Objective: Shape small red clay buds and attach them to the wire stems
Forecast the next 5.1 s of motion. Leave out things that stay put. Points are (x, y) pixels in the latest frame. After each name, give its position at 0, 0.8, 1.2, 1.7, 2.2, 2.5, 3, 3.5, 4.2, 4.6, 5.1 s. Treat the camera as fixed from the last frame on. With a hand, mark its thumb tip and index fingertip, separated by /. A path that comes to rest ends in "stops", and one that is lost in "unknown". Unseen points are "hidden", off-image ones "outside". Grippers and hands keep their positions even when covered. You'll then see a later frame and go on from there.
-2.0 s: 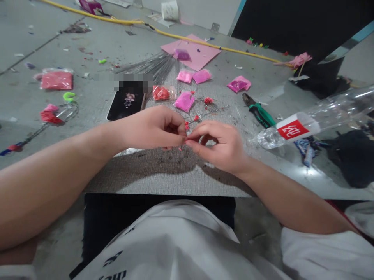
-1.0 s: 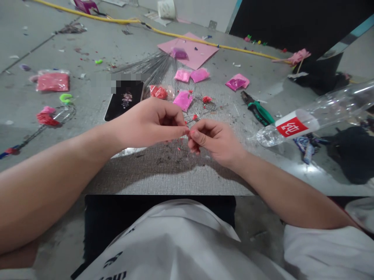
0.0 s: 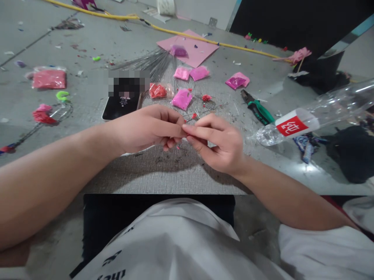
small red clay bud: (178, 148) (178, 148) (178, 148) (178, 148) (178, 148) (178, 148) (180, 147) (182, 146) (199, 122) (199, 123) (198, 125)
small red clay petal: (184, 130) (190, 137) (187, 134) (187, 134) (187, 135) (190, 131) (196, 127) (196, 123) hidden hidden hidden
left hand: (190, 137)/(179, 142) (188, 138)/(179, 144) (187, 139)/(179, 145) (184, 140)/(178, 144) (187, 139)/(179, 142) (190, 138)/(182, 139) (176, 151)/(180, 152) (178, 146)/(181, 151) (199, 122)/(195, 121) (199, 126)/(197, 124) (197, 129)/(195, 125)
right hand: (193, 139)/(180, 132) (193, 140)/(193, 145) (193, 141)/(182, 135) (193, 140)/(185, 138) (187, 141)/(188, 136) (190, 134)/(193, 133) (197, 127)/(198, 128) (196, 124)/(198, 126) (200, 125)/(195, 127) (200, 125)/(194, 130) (197, 128)/(195, 136)

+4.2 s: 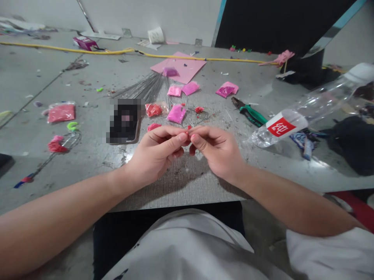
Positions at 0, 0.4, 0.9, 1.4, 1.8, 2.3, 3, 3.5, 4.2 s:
small red clay bud: (189, 138) (189, 138) (188, 141) (188, 141) (188, 142) (190, 147) (189, 150) (185, 159) (179, 163)
left hand: (189, 138)/(186, 137) (190, 140)/(188, 139) (189, 143)/(186, 140) (189, 144)/(187, 141) (191, 145)/(189, 143) (190, 149)/(192, 148) (190, 153)/(197, 150) (183, 163)/(189, 166) (178, 164)/(183, 167)
right hand: (190, 140)/(187, 142) (189, 141)/(185, 145) (187, 144)/(187, 150) (187, 148)/(187, 151) (187, 148)/(188, 154) (190, 152)/(193, 160) (188, 162)/(194, 162) (230, 115)/(203, 146) (193, 141)/(199, 158)

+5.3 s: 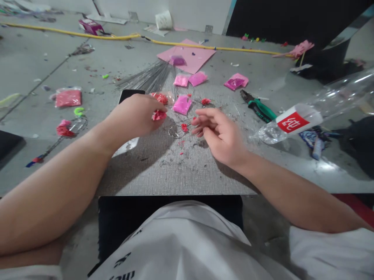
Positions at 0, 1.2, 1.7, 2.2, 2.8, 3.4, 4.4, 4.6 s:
red clay lump: (158, 115) (183, 131) (167, 118) stops
small red clay petal: hidden hidden (192, 132) (188, 133) (190, 131) (187, 141) stops
left hand: (164, 120)/(167, 119) (188, 139)/(190, 135) (176, 123)/(176, 120) (171, 120)/(169, 121) (188, 131)/(182, 139) (191, 144)/(185, 150) (186, 143)/(178, 151) (186, 143)/(177, 150)
right hand: (203, 127)/(194, 114) (196, 130)/(197, 133) (192, 137)/(192, 135) (192, 138)/(190, 138) (195, 136)/(190, 135) (191, 147)/(185, 143) (188, 146)/(187, 144) (187, 145)/(188, 142)

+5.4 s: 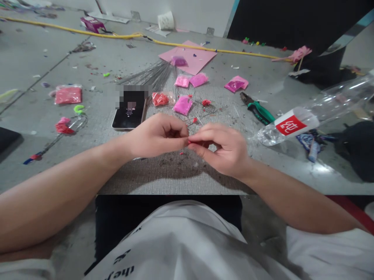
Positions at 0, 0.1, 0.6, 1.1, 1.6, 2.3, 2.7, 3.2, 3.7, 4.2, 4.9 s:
small red clay bud: (182, 153) (182, 153) (182, 153) (182, 153) (182, 153) (182, 153) (182, 153) (182, 153) (182, 153) (184, 141) (188, 116)
small red clay petal: (189, 142) (189, 142) (190, 141) (191, 137) (191, 138) (190, 141) (190, 143) (192, 133) (197, 132) (196, 133) (206, 123)
left hand: (187, 143)/(178, 150) (187, 143)/(178, 149) (189, 143)/(184, 149) (189, 139)/(182, 146) (190, 139)/(184, 146) (193, 144)/(187, 152) (190, 147)/(183, 153) (190, 134)/(186, 143) (184, 149)/(185, 150) unknown
right hand: (191, 147)/(188, 144) (191, 147)/(188, 143) (194, 145)/(190, 147) (200, 140)/(202, 139) (190, 152)/(199, 148) (196, 149)/(189, 146) (193, 146)/(190, 145) (190, 137)/(194, 138) (195, 134)/(198, 136) (193, 137)/(196, 136) (208, 122)/(207, 125)

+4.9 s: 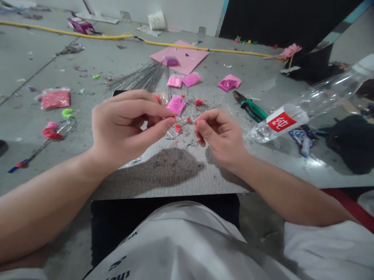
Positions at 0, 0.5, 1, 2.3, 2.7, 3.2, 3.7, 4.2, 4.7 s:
small red clay bud: (176, 117) (187, 135) (189, 133) (188, 131) (188, 134) (188, 137) (189, 141) (190, 143) (188, 146)
left hand: (175, 122)/(178, 122) (189, 138)/(186, 140) (187, 137)/(188, 137) (184, 136)/(189, 136) (184, 138)/(192, 134) (184, 140)/(193, 137) (189, 145)/(195, 142) (190, 148)/(195, 145) (190, 148)/(195, 146)
right hand: (198, 122)/(198, 125) (191, 138)/(185, 136) (191, 135)/(186, 135) (188, 136)/(183, 139) (187, 139)/(183, 143) (189, 142)/(188, 150) (189, 144)/(191, 150) (190, 150)/(192, 152) (190, 149)/(193, 153)

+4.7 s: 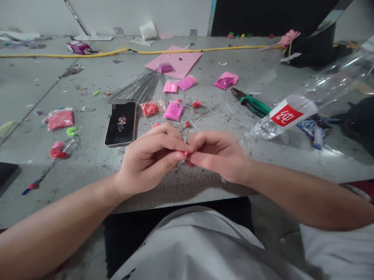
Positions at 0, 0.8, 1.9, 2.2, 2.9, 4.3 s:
red clay lump: (156, 125) hidden (176, 139) (177, 139) (155, 128) hidden
small red clay bud: (186, 154) (182, 164) stops
small red clay petal: hidden hidden hidden hidden (187, 137) (179, 144)
left hand: (188, 157)/(193, 154) (176, 148)/(180, 151) (181, 145)/(179, 142) (181, 144)/(180, 140) (164, 130)/(163, 129) (184, 147)/(178, 156)
right hand: (188, 158)/(192, 161) (197, 131)/(199, 140) (184, 146)/(183, 143) (187, 143)/(185, 144) (188, 140)/(189, 141) (189, 151)/(172, 147)

